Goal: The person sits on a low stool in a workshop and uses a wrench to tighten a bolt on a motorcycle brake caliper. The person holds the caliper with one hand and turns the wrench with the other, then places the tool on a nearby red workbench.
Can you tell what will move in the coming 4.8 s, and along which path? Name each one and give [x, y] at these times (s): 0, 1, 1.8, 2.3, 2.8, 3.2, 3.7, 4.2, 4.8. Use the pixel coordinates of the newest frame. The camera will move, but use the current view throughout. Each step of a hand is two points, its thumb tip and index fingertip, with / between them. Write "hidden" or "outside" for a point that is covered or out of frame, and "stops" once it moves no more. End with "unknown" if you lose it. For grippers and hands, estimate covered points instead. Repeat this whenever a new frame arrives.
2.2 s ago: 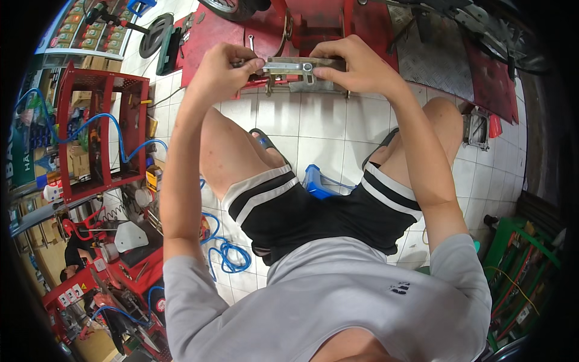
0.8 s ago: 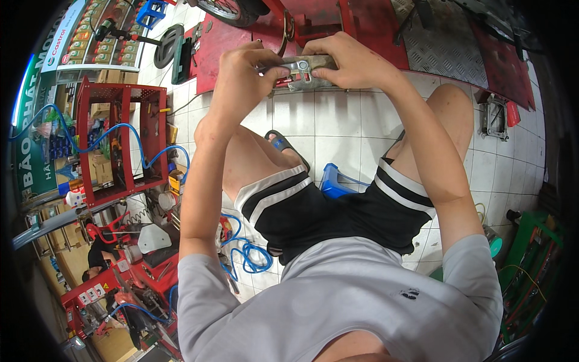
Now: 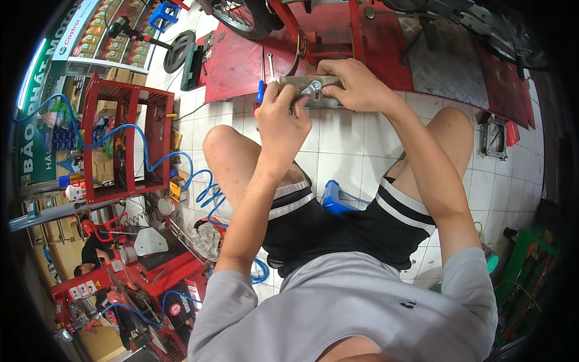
silver ring wrench: [300, 97] [311, 101] [320, 108] [332, 114] [295, 95] [296, 87] [298, 86] [300, 96] [305, 103]
left hand: [299, 100]/[299, 97] [313, 100]/[310, 104] [320, 96]/[318, 101] [335, 107]/[336, 104] [294, 94]/[291, 88] [292, 88]/[288, 85] [292, 85]/[286, 82] [294, 97]/[293, 95] [302, 103]/[301, 109]
right hand: [326, 92]/[327, 80] [326, 89]/[319, 79] [329, 89]/[314, 78] [325, 85]/[314, 78] [324, 86]/[314, 79] [325, 85]/[313, 77] [325, 88]/[312, 79] [328, 92]/[317, 86] [327, 90]/[317, 84]

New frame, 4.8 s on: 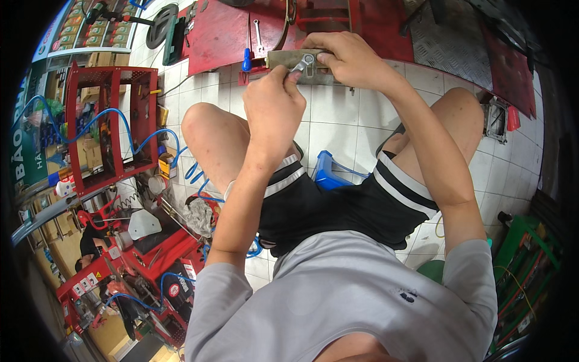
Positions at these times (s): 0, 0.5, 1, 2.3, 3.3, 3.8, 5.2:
silver ring wrench: [294, 72] [303, 79] [321, 86] [289, 68] [323, 89] [302, 87] [288, 67]
left hand: [290, 73]/[290, 79] [304, 79]/[305, 92] [313, 72]/[332, 79] [286, 68]/[271, 73] [318, 80]/[335, 95] [302, 88]/[311, 106] [279, 70]/[275, 70]

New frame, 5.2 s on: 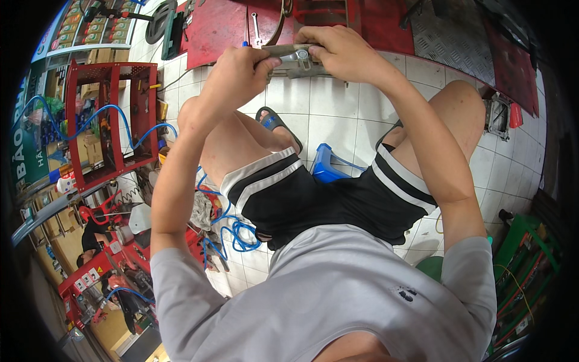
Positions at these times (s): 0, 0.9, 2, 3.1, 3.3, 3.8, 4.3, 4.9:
silver ring wrench: [282, 59] [325, 74] [274, 64] [274, 57] [275, 67] [305, 84] [329, 84] [338, 82]
left hand: [273, 62]/[270, 63] [324, 64]/[343, 77] [264, 61]/[261, 59] [267, 59]/[252, 61] [275, 72]/[263, 77] [311, 103]/[306, 102] [326, 87]/[333, 88] [318, 73]/[334, 78]
right hand: [310, 51]/[301, 46] [312, 45]/[302, 41] [311, 54]/[298, 44] [308, 52]/[296, 45] [313, 51]/[300, 44] [314, 51]/[302, 43] [313, 49]/[306, 42] [345, 119]/[344, 121]

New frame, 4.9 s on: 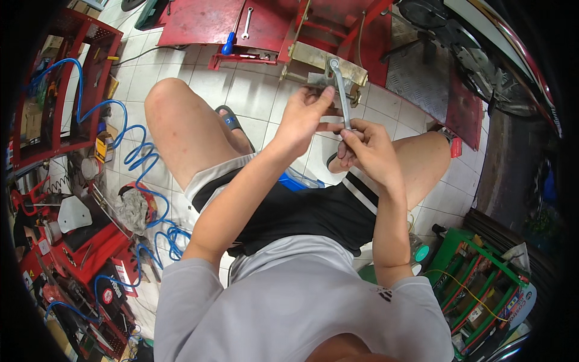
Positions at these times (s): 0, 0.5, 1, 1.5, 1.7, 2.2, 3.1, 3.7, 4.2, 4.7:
silver ring wrench: [343, 98] [344, 99] [352, 97] [376, 61] [369, 45] [327, 34] [325, 48] [265, 47] [327, 44] [374, 47]
left hand: [330, 84]/[335, 93] [325, 70]/[324, 67] [326, 66]/[324, 63] [330, 66]/[328, 59] [331, 67]/[326, 57] [333, 67]/[331, 61] [335, 66]/[326, 54] [330, 66]/[316, 50] [333, 70]/[325, 56] [331, 69]/[330, 66]
right hand: [343, 131]/[336, 133] [344, 126]/[335, 134] [355, 123]/[347, 125] [398, 56]/[396, 53] [384, 26]/[382, 22] [305, 4]/outside [274, 2]/[283, 8] [252, 53]/[257, 41] outside [400, 4]/[389, 5]

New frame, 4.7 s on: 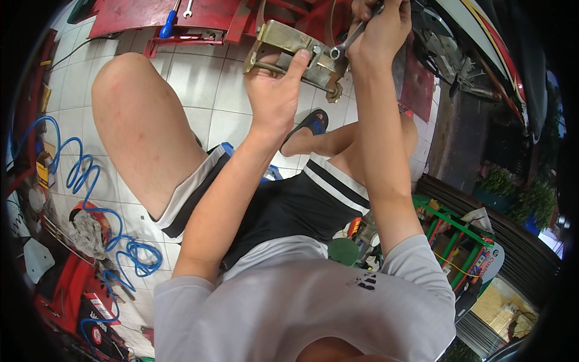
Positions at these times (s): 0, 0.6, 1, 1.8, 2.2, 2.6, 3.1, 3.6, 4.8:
silver ring wrench: [356, 32] [333, 32] [341, 29] [344, 73] [317, 94] [311, 82] [315, 13] [349, 43] [296, 106]
left hand: [305, 54]/[304, 50] [306, 55]/[304, 49] [304, 50]/[306, 55] [304, 51]/[305, 51] [307, 49]/[307, 53] [312, 52]/[310, 61] [310, 49]/[311, 59] stops
right hand: outside outside outside [361, 99]/[357, 82] [322, 142]/[311, 120] [312, 130]/[302, 107] outside [367, 32]/[368, 35] [302, 123]/[292, 103]

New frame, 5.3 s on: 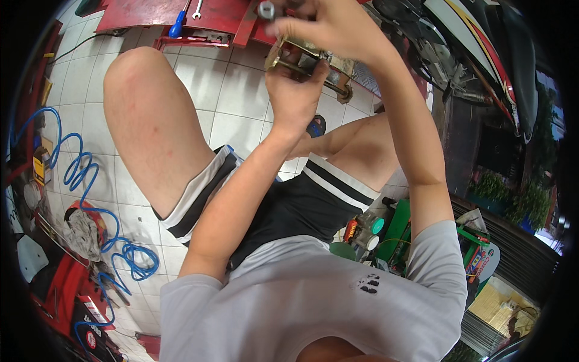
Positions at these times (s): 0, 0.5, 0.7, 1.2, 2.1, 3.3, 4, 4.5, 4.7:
silver ring wrench: [288, 25] [351, 35] [355, 57] [343, 84] [324, 80] [341, 92] [317, 87] [302, 86] [295, 87]
left hand: [328, 59]/[322, 58] [326, 62]/[323, 59] [323, 60]/[324, 62] [322, 58]/[323, 60] [327, 66]/[324, 67] [330, 49]/[317, 41] [318, 49]/[320, 57] [314, 47]/[310, 45] [307, 43]/[309, 44]
right hand: [276, 27]/[287, 14] [360, 19]/[363, 19] [367, 54]/[369, 53] [347, 104]/[353, 94] [314, 103]/[323, 89] [341, 127]/[348, 118] [314, 130]/[310, 115] [317, 49]/[310, 47] [314, 53]/[314, 56]

